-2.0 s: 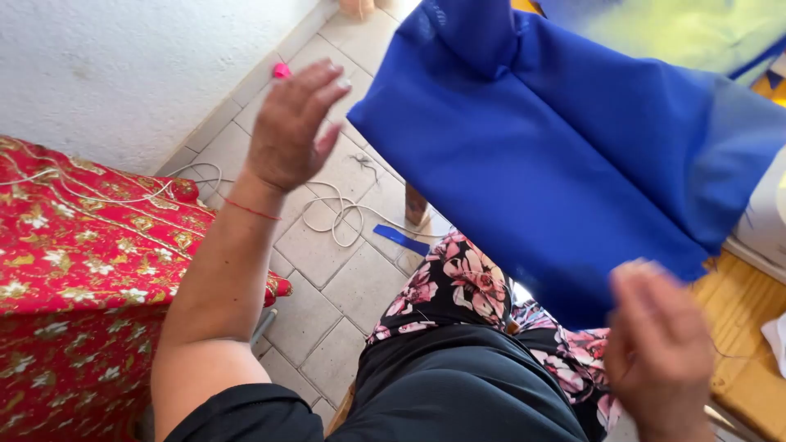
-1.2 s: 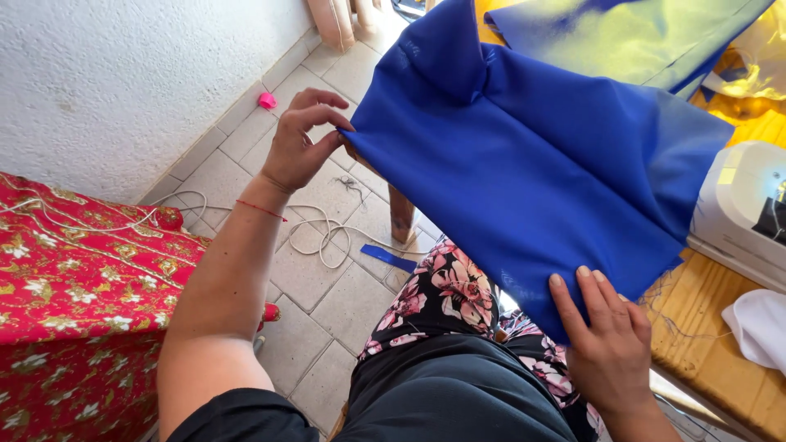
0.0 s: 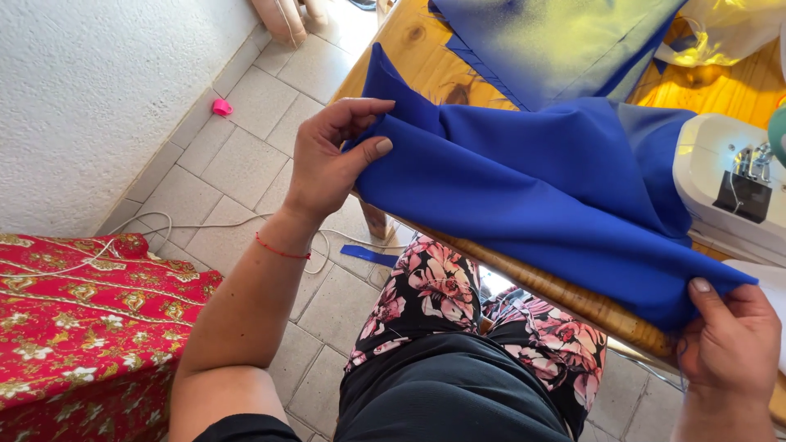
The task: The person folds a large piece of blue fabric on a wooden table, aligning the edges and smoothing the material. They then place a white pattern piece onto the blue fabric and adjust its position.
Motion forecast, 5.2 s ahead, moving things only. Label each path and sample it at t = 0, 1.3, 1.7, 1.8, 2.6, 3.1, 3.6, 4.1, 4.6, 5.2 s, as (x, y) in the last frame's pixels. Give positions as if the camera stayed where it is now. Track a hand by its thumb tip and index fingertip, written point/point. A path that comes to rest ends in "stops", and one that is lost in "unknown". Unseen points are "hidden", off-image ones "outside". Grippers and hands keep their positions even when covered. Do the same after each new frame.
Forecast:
large blue fabric piece: (540, 190) (516, 165) (517, 172) (515, 171) (510, 170) (511, 170) (510, 170) (506, 168) (495, 163) (485, 165)
left hand: (393, 142)/(389, 107) (353, 79)/(347, 74) (342, 89)/(340, 83) (362, 100)/(360, 95) (671, 269)/(682, 268) (669, 266)/(672, 270) (653, 263)/(658, 266) (635, 255)/(637, 257) (604, 236)/(606, 240) (559, 218)/(565, 219)
right hand: (696, 279)/(711, 280) (688, 287)/(712, 278) (660, 285)/(683, 274) (658, 280)/(670, 268) (659, 281)/(671, 273) (657, 273)/(674, 268) (661, 271)/(672, 273) (656, 273)/(663, 274) (658, 273)/(666, 275) (659, 276)/(670, 274)

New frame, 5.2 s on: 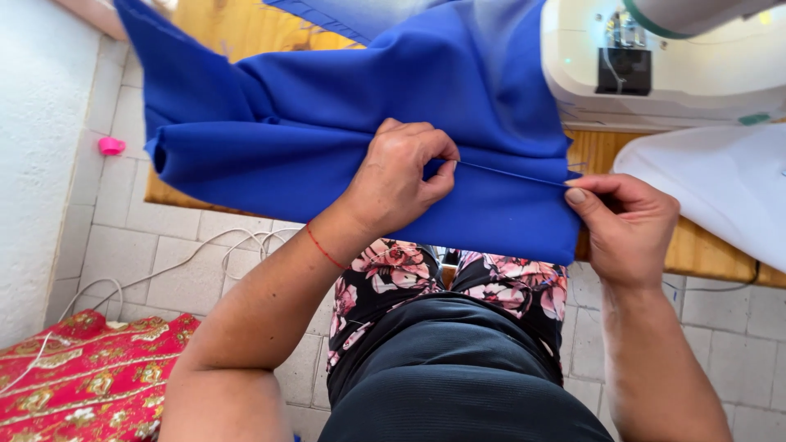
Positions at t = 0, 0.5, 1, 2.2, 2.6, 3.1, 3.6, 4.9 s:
large blue fabric piece: (362, 129) (389, 117) (407, 122) (384, 123) (378, 127) (371, 127) (378, 129) (395, 117)
left hand: (445, 166)/(450, 166) (419, 158)/(421, 160) (382, 149)/(383, 153) (378, 152)/(374, 143) (228, 125)/(225, 94) (188, 114)/(175, 116) (162, 117)/(169, 136) (404, 165)/(400, 157)
right hand: (567, 187)/(576, 181) (572, 186)/(580, 182) (580, 184)/(592, 177) (392, 144)/(395, 151) (413, 140)/(414, 152) (420, 136)/(418, 144) (405, 164)/(408, 154) (411, 158)/(411, 164)

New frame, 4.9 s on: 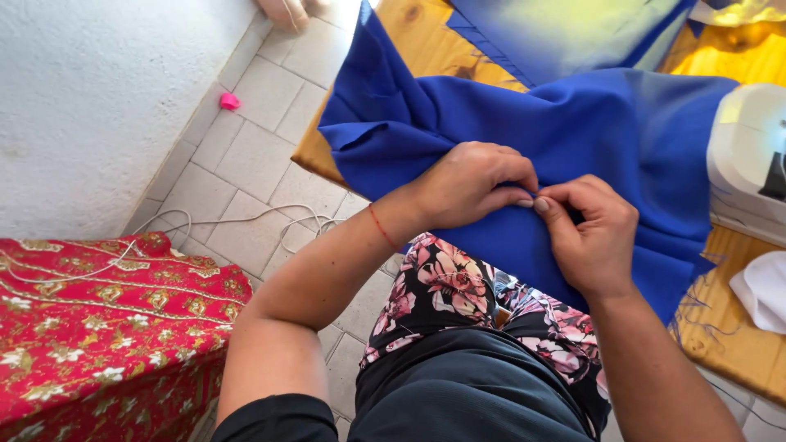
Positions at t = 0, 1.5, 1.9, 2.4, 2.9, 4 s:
large blue fabric piece: (540, 153) (535, 168) (539, 163) (557, 177) (543, 168) (538, 167)
left hand: (536, 198)/(532, 190) (380, 90)/(372, 102) (379, 89)/(386, 90) (410, 80)/(416, 86) (401, 109)/(399, 111) (405, 119)/(404, 120)
right hand: (539, 194)/(537, 200) (582, 189)/(578, 198) (582, 188)/(579, 196) (616, 199)/(610, 196) (581, 199)/(577, 202) (562, 213)/(548, 204)

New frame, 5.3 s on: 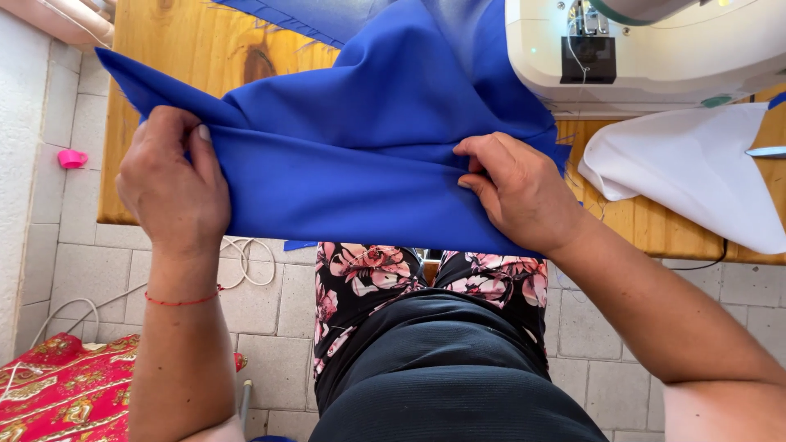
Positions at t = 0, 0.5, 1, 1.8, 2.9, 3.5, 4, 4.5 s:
large blue fabric piece: (368, 135) (361, 140) (344, 142) (350, 147) (361, 144) (394, 162) (387, 168) (403, 166)
left hand: (192, 133)/(197, 135) (137, 162)/(139, 165) (113, 173)/(116, 175) (97, 178)/(99, 176) (95, 170)/(96, 174) (249, 212)/(240, 204) (376, 314)/(342, 287) (372, 245)/(350, 239)
right hand: (464, 176)/(459, 153) (482, 191)/(478, 177) (508, 194)/(505, 188) (534, 201)/(514, 166) (545, 183)/(547, 155) (413, 175)/(421, 168) (423, 166)/(428, 160) (430, 180)/(435, 183)

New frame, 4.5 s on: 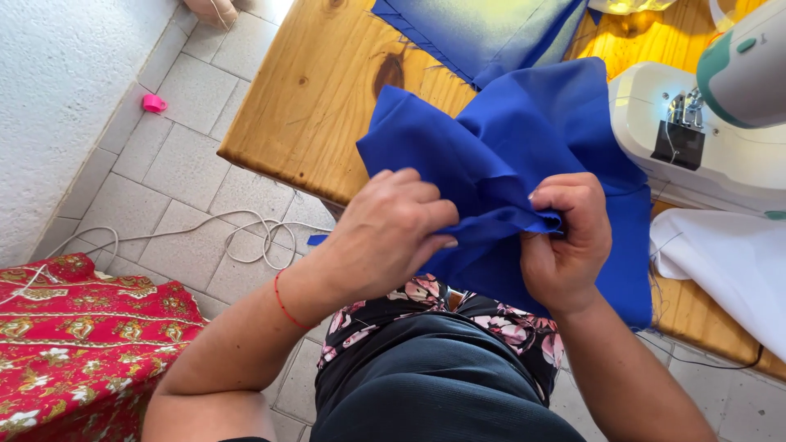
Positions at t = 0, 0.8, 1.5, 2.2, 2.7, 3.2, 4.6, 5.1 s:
large blue fabric piece: (510, 184) (506, 189) (493, 191) (462, 190) (459, 197) (474, 196) (376, 3) (415, 114)
left hand: (457, 244)/(439, 232) (436, 323)/(386, 297) (391, 208)/(380, 224) (450, 236)/(434, 182) (432, 171)/(434, 180) (446, 141)/(451, 143) unknown
right hand: (528, 202)/(532, 206) (582, 175)/(587, 165) (627, 164)/(631, 172) (546, 170)/(541, 175) (542, 179)/(542, 186) (559, 178)/(566, 188) outside (534, 284)/(509, 261)

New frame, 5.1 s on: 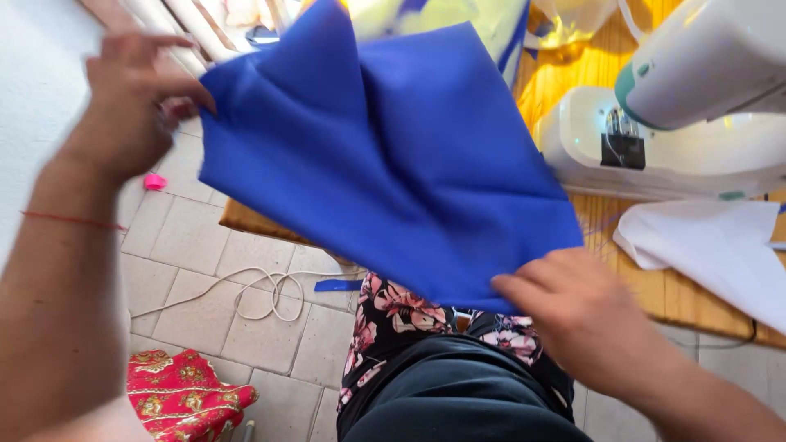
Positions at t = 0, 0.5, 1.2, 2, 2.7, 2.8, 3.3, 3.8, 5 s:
large blue fabric piece: (393, 166) (393, 180) (400, 181) (387, 192) (402, 175) (398, 169) (414, 169) (431, 171) (441, 154)
white and green sewing machine: (675, 117) (711, 124) (654, 136) stops
left hand: (193, 108)/(207, 107) (233, 140)/(247, 143) (219, 158)/(242, 156) (241, 172)/(266, 169) (233, 173)/(257, 163) (231, 167)/(252, 157) (233, 161)/(256, 157) (267, 173)/(285, 162) (300, 185)/(290, 172)
right hand: (525, 298)/(498, 281) (576, 172)/(544, 155) (490, 132)/(516, 96) (446, 179)/(458, 136) (481, 220)/(479, 174) (488, 201)/(488, 155) (507, 231)/(507, 167) (524, 286)/(519, 208) (614, 223)/(603, 215)

